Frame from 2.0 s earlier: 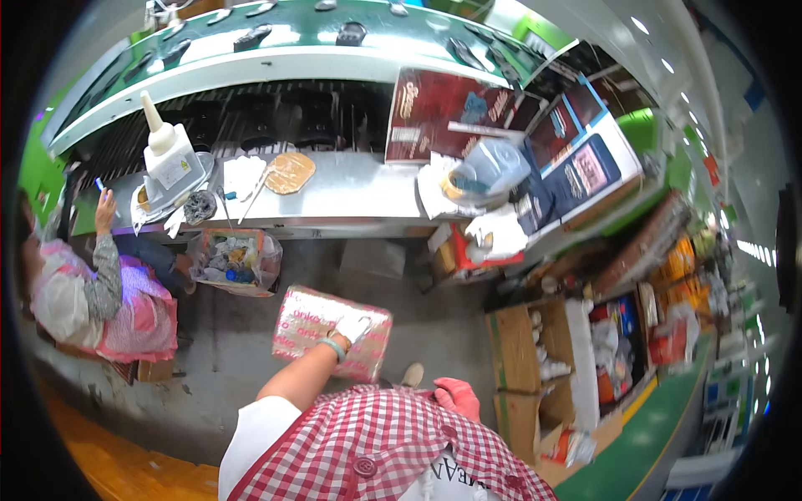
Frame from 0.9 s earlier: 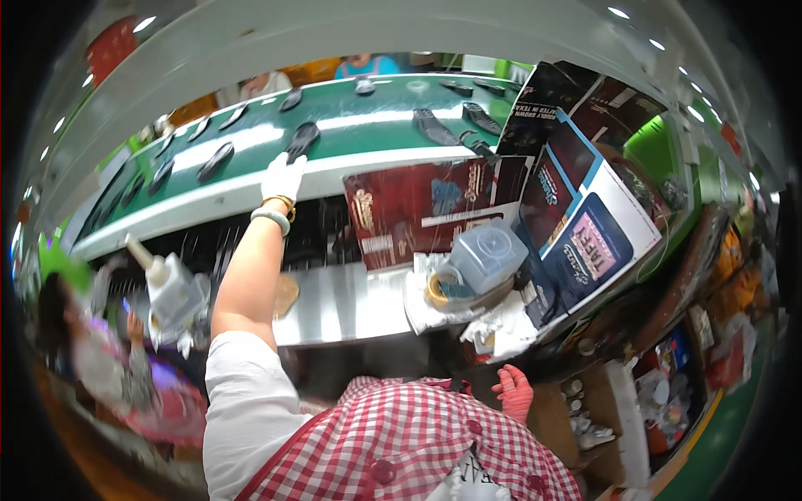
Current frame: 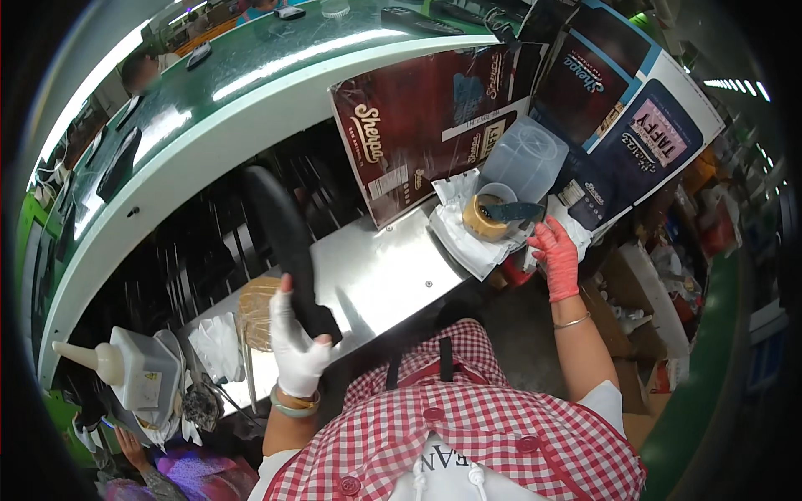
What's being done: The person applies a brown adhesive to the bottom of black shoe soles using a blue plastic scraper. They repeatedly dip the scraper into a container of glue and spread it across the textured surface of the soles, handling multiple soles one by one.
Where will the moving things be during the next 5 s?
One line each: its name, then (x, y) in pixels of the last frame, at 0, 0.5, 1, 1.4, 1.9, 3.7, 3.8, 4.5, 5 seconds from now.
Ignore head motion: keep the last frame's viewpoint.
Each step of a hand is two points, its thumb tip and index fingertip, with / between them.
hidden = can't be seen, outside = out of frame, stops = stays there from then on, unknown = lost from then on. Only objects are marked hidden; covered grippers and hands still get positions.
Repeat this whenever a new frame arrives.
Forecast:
black shoe sole: (288, 250) (373, 279) (388, 273) (406, 268) (421, 270) (392, 278) (392, 280) (382, 286) (383, 280)
blue plastic scraper: (515, 212) (514, 214) (512, 212) (511, 211) (512, 213) (516, 207) (515, 208) (415, 276) (412, 288)
left hand: (338, 337)/(288, 276) (378, 348)/(351, 297) (388, 343)/(364, 291) (400, 343)/(379, 285) (406, 343)/(394, 287) (367, 296)/(388, 280) (366, 297)/(386, 280) (328, 304)/(378, 284) (332, 298)/(377, 277)
right hand: (540, 228)/(546, 220) (540, 218)/(543, 212) (544, 212)/(545, 205) (547, 209)/(546, 202) (549, 211)/(547, 206) (526, 199)/(521, 199) (525, 199)/(520, 198) (438, 260)/(428, 258) (431, 272)/(423, 273)

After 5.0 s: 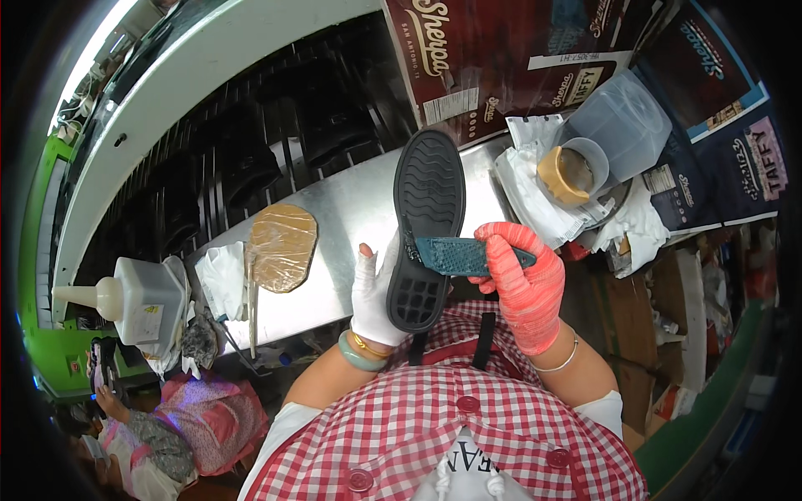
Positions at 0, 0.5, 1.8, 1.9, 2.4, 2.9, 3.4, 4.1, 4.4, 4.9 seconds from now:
black shoe sole: (425, 229) (413, 220) (423, 327) (421, 327) (423, 327) (414, 287) (391, 274) (398, 210) (407, 212) (413, 214)
blue plastic scraper: (461, 257) (447, 282) (398, 339) (394, 341) (408, 332) (487, 283) (599, 181) (494, 248) (456, 257) (464, 252)
left hand: (354, 244)/(417, 222) (349, 238)/(410, 209) (382, 247)/(453, 280) (387, 246)/(455, 288) (389, 244)/(454, 303) (366, 249)/(409, 266) (339, 291)/(388, 286) (349, 250)/(406, 229) (357, 264)/(422, 232) (382, 290)/(429, 242)
right hand: (492, 239)/(479, 235) (471, 267)/(462, 262) (409, 321)/(403, 316) (404, 322)/(399, 318) (419, 318)/(412, 317) (541, 266)/(527, 255) (615, 174)/(608, 170) (551, 219)/(523, 218) (505, 239)/(479, 228) (502, 247)/(487, 229)

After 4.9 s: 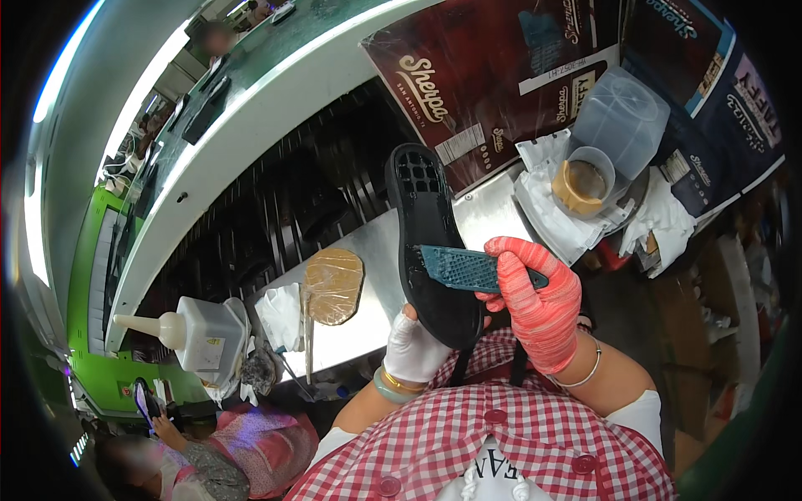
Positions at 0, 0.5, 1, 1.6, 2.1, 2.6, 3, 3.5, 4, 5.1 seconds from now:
black shoe sole: (431, 244) (438, 249) (444, 253) (446, 262) (450, 290) (425, 299) (431, 292) (430, 290) (428, 291) (398, 260)
blue plastic scraper: (471, 269) (483, 223) (476, 283) (463, 314) (423, 319) (397, 300) (401, 290) (427, 279) (479, 272) (487, 248)
right hand: (501, 260)/(490, 247) (516, 213)/(501, 207) (502, 259)/(488, 261) (483, 296)/(473, 294) (432, 298)/(428, 300) (398, 277)/(401, 283) (409, 266)/(412, 275) (432, 256)/(433, 267) (490, 248)/(487, 256) (515, 223)/(508, 211)

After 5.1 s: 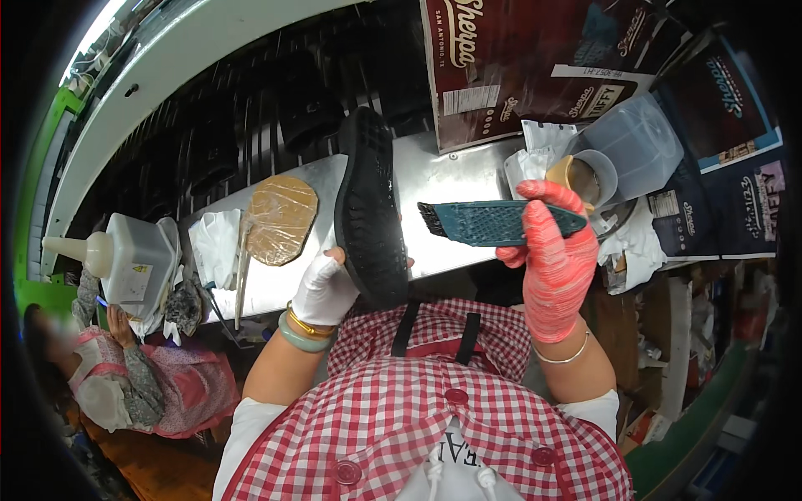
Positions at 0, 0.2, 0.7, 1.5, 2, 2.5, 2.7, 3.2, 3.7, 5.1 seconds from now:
black shoe sole: (372, 208) (383, 208) (377, 209) outside outside hidden hidden hidden hidden hidden
black shoe sole: hidden hidden hidden outside outside (319, 201) (388, 212) (425, 231) (428, 225) (435, 316)
blue plastic scraper: (489, 223) (465, 225) (447, 251) (660, 232) (602, 208) (605, 189) (606, 190) (600, 199) (477, 236) (421, 317)
left hand: (337, 253)/(379, 205) (361, 262)/(388, 204) (370, 263)/(378, 204) outside outside (380, 286)/(361, 216) (401, 277)/(406, 242) (395, 248)/(414, 214) (367, 228)/(419, 206) (402, 236)/(466, 276)
right hand: (532, 206)/(523, 189) (492, 219)/(489, 201) (469, 246)/(469, 230) (659, 317)/(686, 280) (637, 246)/(641, 224) (626, 187)/(618, 182) (627, 187)/(619, 183) (633, 198)/(621, 196) (521, 221)/(501, 218) (434, 286)/(430, 292)

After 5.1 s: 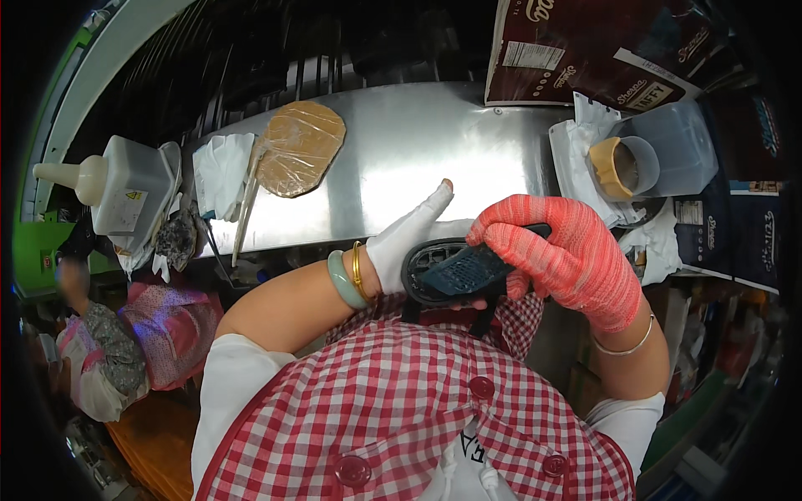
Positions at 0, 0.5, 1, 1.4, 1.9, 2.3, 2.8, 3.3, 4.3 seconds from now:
black shoe sole: (464, 272) (458, 276) (462, 166) (429, 193) (471, 159) (490, 161) (497, 181) (487, 172) (418, 215)
blue plastic scraper: (469, 268) (470, 269) (620, 205) (646, 183) (571, 203) (527, 196) (570, 164) (522, 232) (409, 207)
left hand: (442, 179)/(500, 235) (441, 178)/(488, 253) (414, 162)/(451, 151) (372, 194)/(424, 204) (412, 169)/(470, 173) (430, 182)/(489, 180) (450, 221)/(495, 207) (425, 183)/(478, 186) (397, 169)/(432, 203)
right hand: (495, 232)/(480, 241) (489, 250)/(472, 251) (678, 216)/(653, 203) (669, 183)/(662, 179) (633, 199)/(607, 189) (572, 199)/(552, 184) (610, 166)/(588, 155) (561, 218)/(539, 214) (425, 180)/(416, 189)

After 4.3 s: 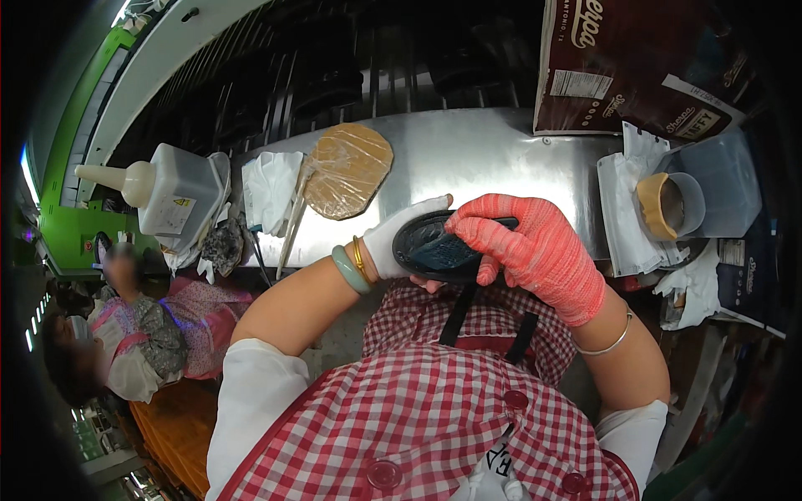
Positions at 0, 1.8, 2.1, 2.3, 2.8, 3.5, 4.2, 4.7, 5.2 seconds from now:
black shoe sole: hidden hidden hidden outside outside (483, 214) (498, 213) (513, 219) (508, 205)
blue plastic scraper: (449, 249) (736, 265) (718, 266) (700, 251) (680, 235) (687, 223) (680, 233) (570, 240) (545, 264)
right hand: (465, 225)/(458, 229) (742, 350)/(747, 293) (726, 329)/(732, 294) (715, 306)/(719, 274) (708, 275)/(702, 252) (709, 220)/(702, 217) (714, 238)/(701, 231) (614, 232)/(594, 222) (584, 256)/(566, 249)

